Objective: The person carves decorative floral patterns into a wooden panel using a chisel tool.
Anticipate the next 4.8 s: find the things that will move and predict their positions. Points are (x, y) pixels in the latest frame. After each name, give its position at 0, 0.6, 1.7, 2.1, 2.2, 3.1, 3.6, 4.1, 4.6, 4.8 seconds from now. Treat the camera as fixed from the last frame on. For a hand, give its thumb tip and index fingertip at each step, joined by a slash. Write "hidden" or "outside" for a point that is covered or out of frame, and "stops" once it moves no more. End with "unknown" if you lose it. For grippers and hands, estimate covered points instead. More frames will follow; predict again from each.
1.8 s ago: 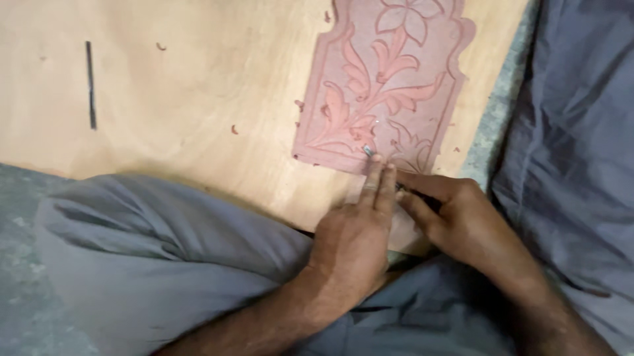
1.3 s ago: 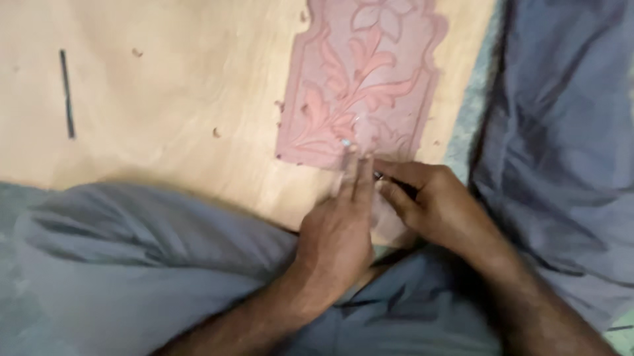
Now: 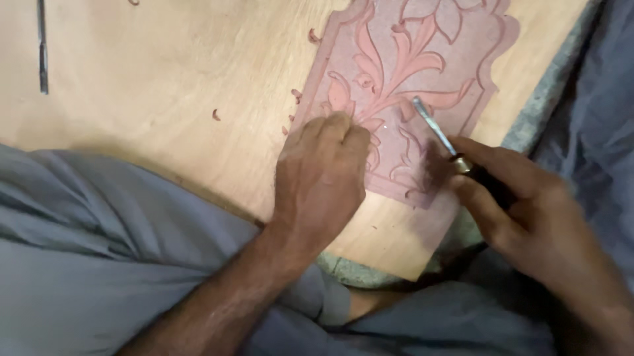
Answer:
black-handled carving chisel: (463, 164) (421, 190) (435, 189) (417, 190) (417, 186) (449, 175) (417, 197) (423, 181) (429, 203) (420, 203)
left hand: (366, 146)/(364, 138) (395, 162)/(312, 57) (361, 140)/(312, 59) (394, 162)/(307, 55) (394, 158)/(308, 55) (372, 154)/(307, 57) (391, 166)/(305, 58) (382, 156)/(304, 58) (357, 135)/(320, 63) (394, 167)/(311, 64)
right hand: (457, 186)/(456, 144) (429, 213)/(413, 180) (439, 209)/(428, 173) (423, 209)/(411, 179) (424, 204)/(412, 174) (446, 190)/(441, 152) (422, 214)/(410, 178) (423, 198)/(411, 171) (436, 218)/(424, 183) (423, 222)/(409, 181)

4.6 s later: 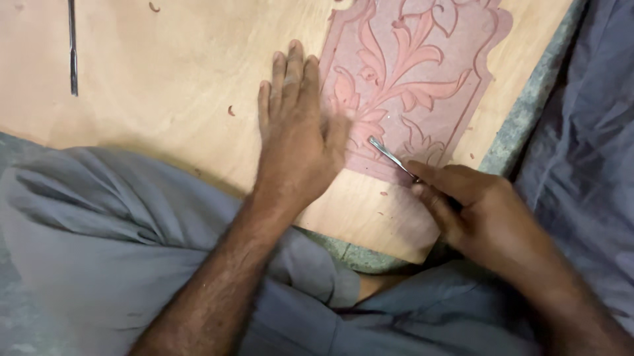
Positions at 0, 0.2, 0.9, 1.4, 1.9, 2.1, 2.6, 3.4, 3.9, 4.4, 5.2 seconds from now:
black-handled carving chisel: (415, 179) (406, 179) (408, 173) (399, 165) (410, 133) (427, 141) (422, 151) (406, 157) (406, 158) (436, 120) (481, 110)
left hand: (347, 120)/(309, 54) (383, 148)/(300, 55) (376, 145)/(299, 51) (374, 142)/(294, 52) (358, 141)/(289, 52) (351, 133)/(295, 51) (364, 208)/(363, 198) (379, 134)/(302, 43) (374, 133)/(304, 46) (368, 193)/(367, 172) (362, 123)/(352, 16)
right hand: (421, 193)/(409, 161) (410, 197)/(395, 160) (406, 187)/(394, 159) (402, 180)/(391, 156) (417, 159)/(406, 132) (428, 160)/(424, 128) (425, 166)/(421, 137) (412, 176)/(399, 153) (410, 172)/(396, 150) (436, 139)/(432, 109) (478, 129)/(474, 101)

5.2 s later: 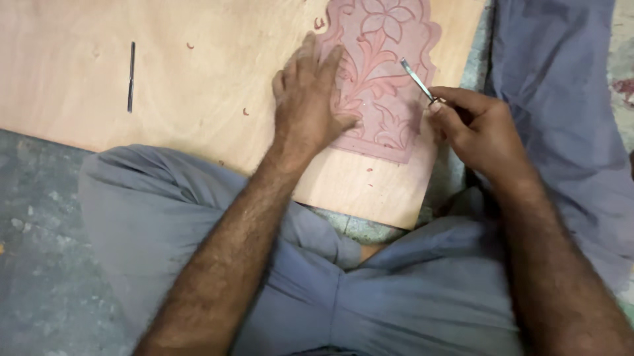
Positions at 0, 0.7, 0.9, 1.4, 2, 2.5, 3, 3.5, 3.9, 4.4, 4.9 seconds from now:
black-handled carving chisel: (434, 100) (397, 147) (393, 145) (392, 138) (399, 105) (450, 101) (458, 128) (455, 121) (454, 111) (414, 148) (398, 153)
left hand: (355, 122)/(340, 50) (374, 133)/(316, 61) (374, 133)/(313, 63) (369, 130)/(311, 66) (358, 127)/(306, 62) (357, 159)/(359, 133) (358, 138)/(360, 124) (351, 129)/(323, 39) (334, 76)/(331, 59) (335, 124)/(295, 67) (381, 131)/(311, 63)
right hand: (434, 111)/(429, 96) (394, 155)/(386, 136) (395, 155)/(387, 138) (394, 147)/(384, 131) (399, 121)/(393, 102) (448, 109)/(446, 95) (453, 136)/(453, 120) (452, 129)/(452, 116) (451, 117)/(450, 106) (418, 158)/(412, 137) (402, 162)/(393, 143)

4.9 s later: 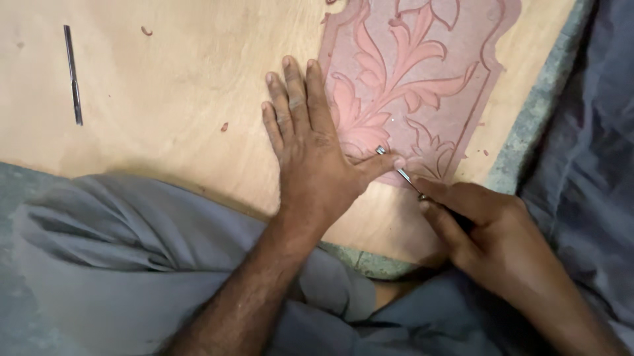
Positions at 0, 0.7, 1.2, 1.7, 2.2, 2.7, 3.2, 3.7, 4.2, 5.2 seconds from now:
black-handled carving chisel: (422, 196) (416, 188) (419, 180) (413, 169) (413, 155) (455, 122) (512, 152) (493, 180) (468, 191) (429, 202)
left hand: (401, 161)/(306, 67) (386, 156)/(301, 69) (384, 156)/(301, 72) (378, 150)/(297, 74) (377, 144)/(300, 72) (365, 153)/(302, 70) (333, 149)/(312, 92) (357, 176)/(364, 152) (361, 169)/(370, 157) (378, 143)/(330, 55)
right hand: (427, 210)/(416, 180) (421, 201)/(408, 176) (419, 193)/(410, 170) (415, 186)/(399, 159) (419, 172)/(402, 150) (454, 140)/(449, 111) (505, 168)/(508, 139) (485, 195)/(487, 167) (465, 207)/(467, 178) (430, 217)/(427, 189)

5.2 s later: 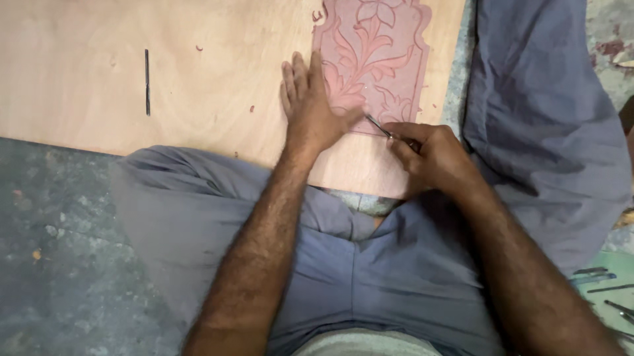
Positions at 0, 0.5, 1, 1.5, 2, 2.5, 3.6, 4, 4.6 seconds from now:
black-handled carving chisel: (391, 136) (389, 133) (389, 129) (418, 101) (427, 104) (435, 106) (437, 115) (430, 119) (430, 119)
left hand: (353, 111)/(314, 54) (367, 117)/(315, 54) (367, 114)/(314, 55) (356, 112)/(307, 54) (351, 128)/(355, 109) (345, 119)/(349, 107) (344, 114)/(344, 102) (347, 112)/(350, 111) (330, 27)/(331, 10)
right hand: (393, 145)/(390, 130) (391, 141)/(385, 127) (390, 138)/(385, 123) (416, 112)/(413, 99) (426, 112)/(424, 99) (430, 115)/(431, 100) (434, 122)/(435, 107) (429, 127)/(428, 112) (428, 127)/(427, 116)

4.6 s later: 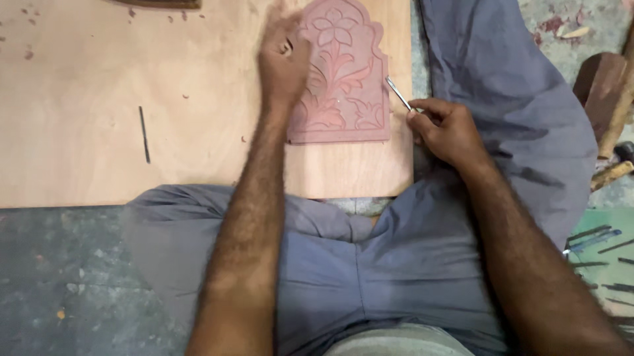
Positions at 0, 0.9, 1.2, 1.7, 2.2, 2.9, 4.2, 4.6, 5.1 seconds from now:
black-handled carving chisel: (412, 111) (357, 140) (353, 139) (349, 136) (364, 120) (351, 135) (358, 131) (358, 134) (352, 134)
left hand: (306, 38)/(305, 23) (334, 123)/(278, 87) (342, 128)/(281, 89) (342, 128)/(282, 90) (315, 118)/(284, 93) (345, 129)/(283, 89) (286, 107)/(282, 88) (331, 120)/(281, 86) (345, 129)/(286, 86)
right hand: (411, 118)/(409, 108) (359, 149)/(357, 135) (353, 146)/(351, 132) (349, 143)/(346, 129) (363, 127)/(362, 113) (351, 141)/(346, 128) (360, 138)/(358, 125) (360, 140)/(356, 127) (353, 141)/(348, 127)

